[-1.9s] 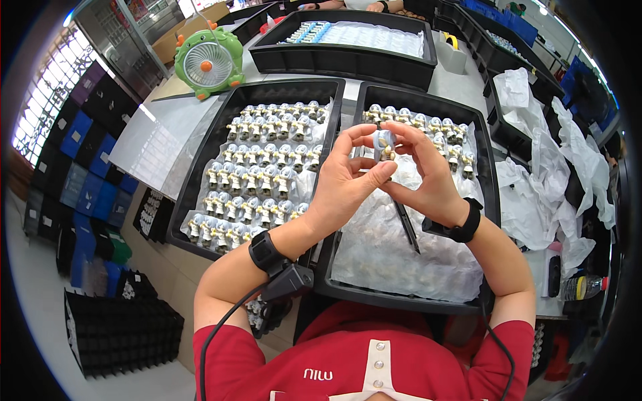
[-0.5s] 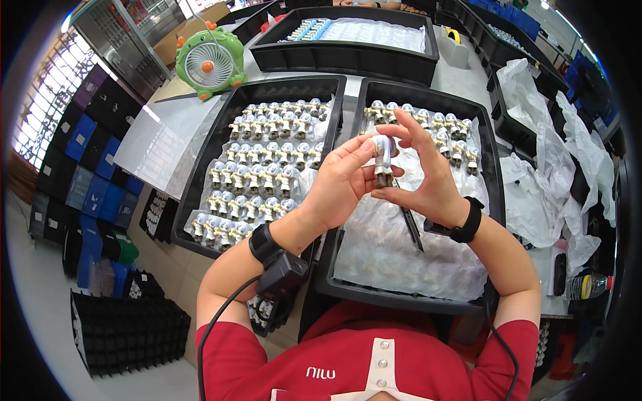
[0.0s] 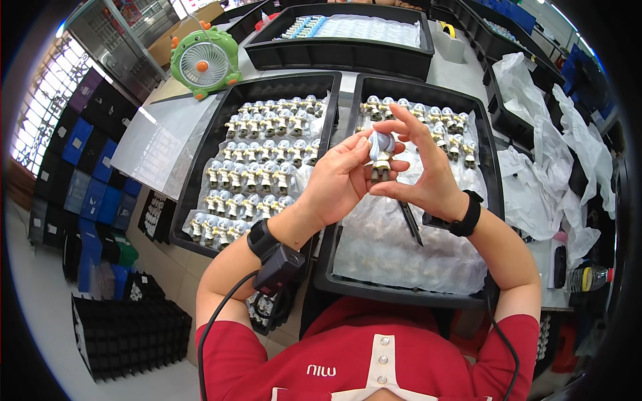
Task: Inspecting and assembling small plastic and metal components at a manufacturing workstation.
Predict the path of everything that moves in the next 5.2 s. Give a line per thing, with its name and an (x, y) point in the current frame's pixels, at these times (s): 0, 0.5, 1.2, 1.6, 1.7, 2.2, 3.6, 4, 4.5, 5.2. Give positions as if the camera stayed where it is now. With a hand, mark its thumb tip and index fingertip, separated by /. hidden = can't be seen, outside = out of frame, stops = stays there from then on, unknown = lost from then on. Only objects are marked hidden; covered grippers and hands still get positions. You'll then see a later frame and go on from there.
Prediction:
small blue-haired figurine in white and gold: (381, 156) (378, 151) (387, 145) (400, 151) (417, 145) (556, 282) (490, 386) hidden hidden (491, 382)
left hand: (364, 135)/(391, 127) (358, 131)/(380, 118) (371, 134)/(394, 157) (367, 128)/(407, 157) (360, 122)/(402, 143) (362, 161)/(378, 157) (371, 184)/(376, 169) (368, 184)/(373, 167) (370, 186)/(377, 171) (370, 190)/(376, 173)
right hand: (377, 193)/(396, 104) (384, 180)/(399, 159) (411, 148)/(404, 135) (421, 164)/(418, 140) (445, 157)/(443, 137) (565, 302)/(562, 295) (478, 390)/(492, 390) (486, 391)/(501, 384) (486, 391)/(501, 380) (500, 378)/(513, 365)

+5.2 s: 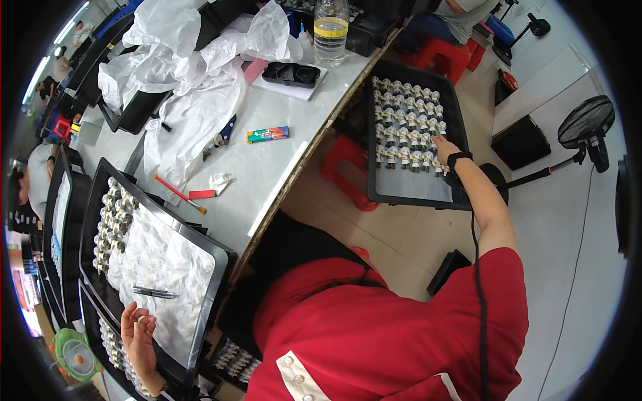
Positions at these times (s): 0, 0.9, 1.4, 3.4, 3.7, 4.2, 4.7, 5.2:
small blue-haired figurine in white and gold: hidden hidden (107, 263) (103, 325) (105, 326) (112, 327) stops
left hand: (137, 321)/(133, 303) (144, 313)/(144, 297) (149, 309)/(149, 296) (110, 317)/(105, 301) (115, 315)/(104, 301) (117, 314)/(109, 302) stops
right hand: (441, 155)/(431, 135) (368, 137)/(352, 113) (113, 258)/(103, 251) (127, 319)/(83, 301) (131, 316)/(86, 304) (120, 300)/(102, 298) (363, 258)/(364, 256) (357, 248)/(361, 248)

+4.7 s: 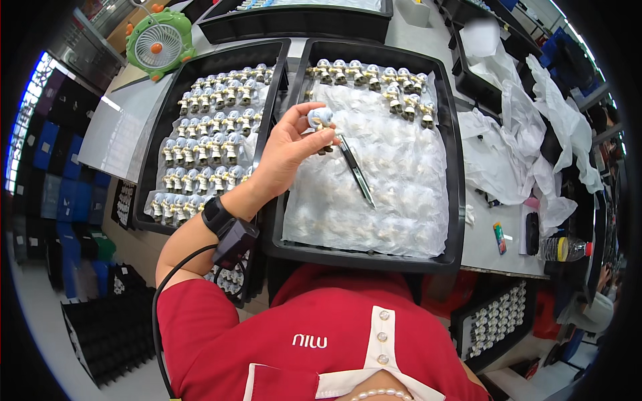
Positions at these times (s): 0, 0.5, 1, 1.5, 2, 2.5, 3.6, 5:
small blue-haired figurine in white and gold: (322, 129) (322, 131) (323, 129) (323, 132) (327, 137) (325, 130) (334, 113) (331, 116)
left hand: (328, 133)/(327, 108) (328, 133)/(326, 108) (328, 134)/(326, 109) (329, 138)/(327, 110) (337, 145)/(335, 115) (333, 132)/(326, 100) (267, 321)/(273, 324) (276, 341)/(279, 341)
right hand: (421, 331)/(420, 330) (419, 320)/(418, 322) (419, 307)/(417, 312) (415, 279)/(412, 286) (423, 297)/(417, 289) (356, 178)/(335, 102) (337, 147)/(332, 79) (338, 146)/(334, 79)

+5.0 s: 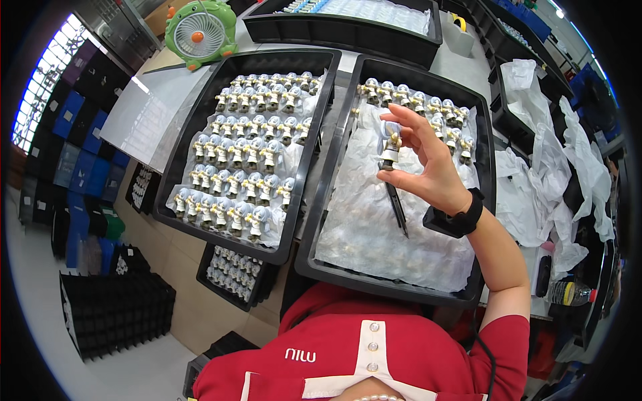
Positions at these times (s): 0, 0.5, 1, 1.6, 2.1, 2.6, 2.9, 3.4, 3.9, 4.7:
small blue-haired figurine in white and gold: (390, 145) (388, 146) (390, 145) (385, 150) (395, 144) (404, 133) (394, 138) (392, 144) (382, 152) (305, 98)
left hand: (280, 349)/(283, 350) (279, 350)/(281, 350) (279, 346)/(280, 345) (275, 339)/(277, 337) (263, 318)/(272, 315) (401, 156)/(398, 104) (405, 158)/(396, 112) (375, 131)/(390, 123) (368, 123)/(401, 129) (312, 110)/(309, 91)
right hand: (385, 173)/(393, 105) (385, 174)/(392, 106) (386, 173)/(393, 105) (382, 180)/(387, 110) (386, 174)/(404, 98) (392, 162)/(416, 91) (388, 164)/(403, 95) (387, 171)/(402, 102) (381, 184)/(402, 104) (400, 151)/(410, 101)

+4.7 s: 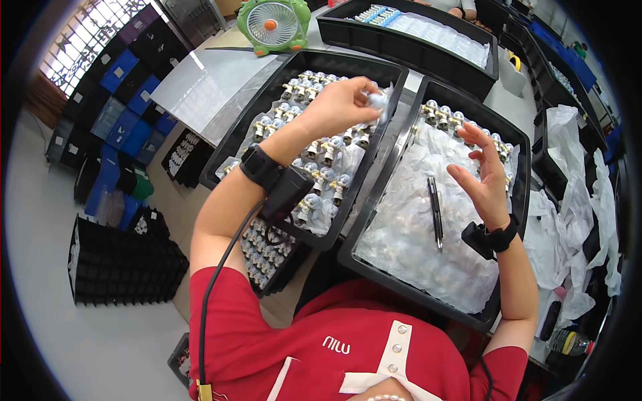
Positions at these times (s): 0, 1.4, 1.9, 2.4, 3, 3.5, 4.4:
small blue-haired figurine in white and gold: (376, 104) (358, 103) stops
small blue-haired figurine in white and gold: hidden (480, 148) (439, 166) (438, 169) (439, 168) (439, 169) (441, 177)
left hand: (380, 117)/(379, 99) (454, 200)/(463, 188) (442, 162)/(450, 138) (441, 167)/(448, 143) (440, 161)/(447, 146) (437, 157)/(445, 150) (439, 158)/(448, 157)
right hand: (452, 169)/(467, 127) (479, 168)/(479, 141) (435, 191)/(449, 137) (433, 197)/(450, 137) (436, 196)/(449, 140) (434, 196)/(447, 141) (427, 206)/(461, 145)

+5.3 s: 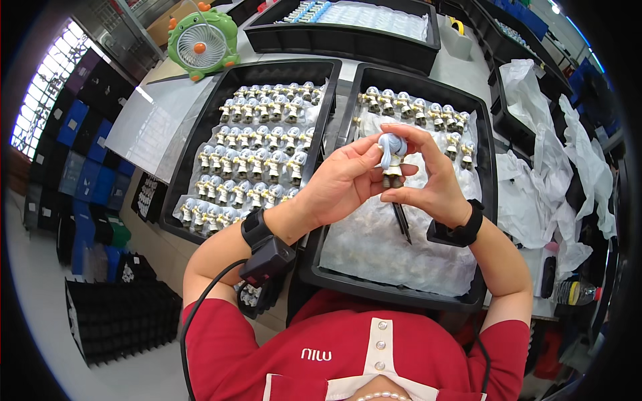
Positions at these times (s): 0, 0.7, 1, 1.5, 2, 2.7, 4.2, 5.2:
small blue-haired figurine in white and gold: (391, 160) (388, 163) (396, 156) (377, 166) (314, 99) hidden hidden hidden
white tissue paper sheet: (521, 199) (521, 199) (521, 199) (521, 199) (521, 199) (521, 199) (497, 195) (538, 151)
left hand: (378, 142)/(403, 134) (395, 171)/(379, 128) (408, 191)/(389, 117) (391, 160)/(383, 137) (317, 101)/(315, 89) (312, 108)/(315, 84) (483, 180)/(485, 172) (523, 21)/(522, 19)
right hand: (385, 201)/(394, 124) (386, 187)/(385, 136) (386, 185)/(397, 129) (383, 193)/(384, 135) (412, 149)/(429, 96) (392, 161)/(391, 135) (494, 170)/(493, 164) (533, 176)/(532, 166)

